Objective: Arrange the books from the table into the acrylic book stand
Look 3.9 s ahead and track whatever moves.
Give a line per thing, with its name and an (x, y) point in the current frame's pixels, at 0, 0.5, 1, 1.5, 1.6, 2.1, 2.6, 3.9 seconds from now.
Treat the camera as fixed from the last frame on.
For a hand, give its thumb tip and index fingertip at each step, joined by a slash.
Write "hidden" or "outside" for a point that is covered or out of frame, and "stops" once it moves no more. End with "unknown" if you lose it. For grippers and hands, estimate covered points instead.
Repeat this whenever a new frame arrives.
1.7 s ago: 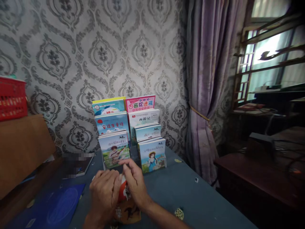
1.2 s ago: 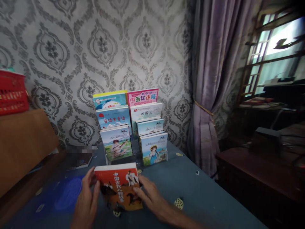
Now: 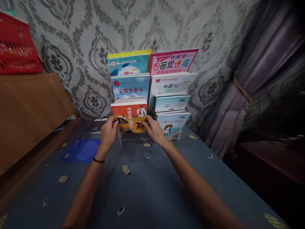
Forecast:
orange book with horse illustrations: (130, 118) (131, 120) (130, 120) (130, 121) (130, 121) (131, 122) (131, 127) (132, 128)
left hand: (117, 121)/(118, 121) (118, 122)/(119, 122) (118, 123)/(120, 123) (118, 123)/(119, 124) (118, 124)/(119, 124) (119, 124)/(120, 125) (119, 127)/(119, 128) (119, 128)/(120, 127)
right hand: (143, 122)/(140, 119) (143, 123)/(141, 121) (143, 123)/(142, 123) (142, 124)/(141, 124) (142, 124)/(141, 125) (144, 124)/(143, 125) (143, 129)/(143, 129) (145, 128)/(145, 125)

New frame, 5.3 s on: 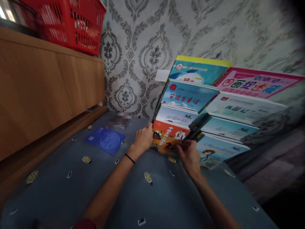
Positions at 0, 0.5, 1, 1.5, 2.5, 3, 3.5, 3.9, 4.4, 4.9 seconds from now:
dark blue book with gold title: (119, 121) (119, 121) (119, 121) (119, 121) (119, 121) (120, 124) (122, 128) (129, 174) (139, 189) (137, 188)
left hand: (151, 132)/(152, 129) (141, 137)/(142, 129) (116, 146)/(111, 136) (118, 148)/(116, 139) (120, 129)/(115, 130) unknown
right hand: (177, 145)/(181, 143) (172, 145)/(171, 141) (170, 149)/(168, 142) (169, 154)/(166, 145) (162, 169)/(156, 162) (161, 168)/(155, 162) (161, 168)/(156, 164) (160, 171)/(154, 167) (138, 197)/(131, 179) (140, 175)/(146, 159)

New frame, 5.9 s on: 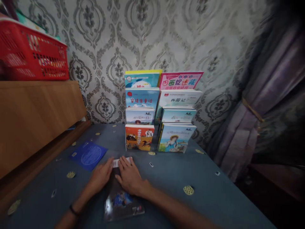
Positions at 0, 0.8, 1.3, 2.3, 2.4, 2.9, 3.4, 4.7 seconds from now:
dark blue book with gold title: (123, 189) (122, 181) (124, 180) (124, 182) (124, 182) (123, 184) (123, 184) (137, 188)
left hand: (111, 164)/(115, 158) (111, 162)/(112, 156) (128, 164)/(131, 158) (130, 216)/(137, 206) (127, 213)/(134, 208) (106, 197)/(117, 188) (109, 186)/(111, 172) (118, 210)/(131, 194)
right hand: (115, 174)/(118, 160) outside/(96, 210) outside/(101, 219) (131, 171)/(126, 166) (129, 176)/(124, 169) outside/(102, 215) outside/(129, 203) outside/(121, 213)

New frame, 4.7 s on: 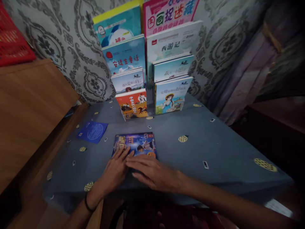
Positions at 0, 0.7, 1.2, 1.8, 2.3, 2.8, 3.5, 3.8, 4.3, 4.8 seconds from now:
dark blue book with gold title: (135, 147) (135, 148) (134, 149) (135, 149) (133, 150) (132, 148) (134, 148) (127, 151) (128, 148) (130, 146)
left hand: (126, 164)/(134, 153) (121, 155)/(125, 150) (122, 155)/(123, 145) (122, 154)/(123, 146) (129, 166)/(136, 157) (129, 177)/(136, 162) (122, 160)/(128, 152) (114, 144)/(120, 137) (142, 157)/(139, 144) (133, 151)/(135, 140)
right hand: (134, 176)/(124, 165) (106, 151)/(111, 138) (124, 148)/(129, 134) (151, 148)/(142, 140) (157, 173)/(144, 167) (109, 167)/(103, 164) (136, 141)/(133, 136) (142, 153)/(138, 147) (144, 146)/(142, 142) (147, 145)/(144, 141)

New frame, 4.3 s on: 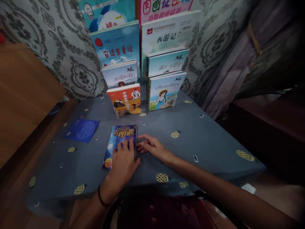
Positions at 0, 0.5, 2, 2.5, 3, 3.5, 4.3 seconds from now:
dark blue book with gold title: (122, 146) (123, 144) (121, 148) (124, 111) (126, 91) (125, 98) (127, 101)
left hand: (136, 155)/(133, 141) (127, 149)/(129, 137) (108, 131)/(112, 131) (109, 106)/(111, 104) (109, 91)/(110, 87) (111, 96)/(111, 91) (114, 100)/(113, 96)
right hand: (138, 144)/(136, 139) (141, 142)/(138, 138) (129, 143)/(131, 142) (133, 112)/(135, 110) (136, 92)/(137, 91) (137, 97)/(138, 97) (139, 101)/(140, 98)

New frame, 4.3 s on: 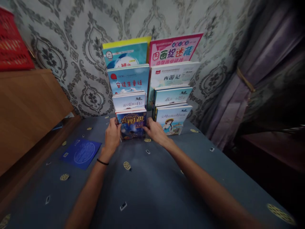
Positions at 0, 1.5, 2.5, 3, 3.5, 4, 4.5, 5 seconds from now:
thin blue booklet with circular design: (81, 153) (81, 153) (81, 153) (81, 153) (86, 150) (106, 159) (123, 169) (123, 169)
left hand: (120, 124)/(119, 120) (119, 123)/(120, 124) (119, 124)/(119, 120) (114, 130)/(115, 123) (79, 145)/(70, 145) (104, 151)/(99, 142) (107, 148)/(112, 146) (106, 149)/(109, 149)
right hand: (144, 127)/(145, 123) (144, 129)/(144, 129) (144, 125)/(144, 122) (144, 125)/(144, 122) (134, 137)/(138, 141) (123, 154)/(122, 154) (109, 181)/(104, 178) (110, 161)/(109, 152)

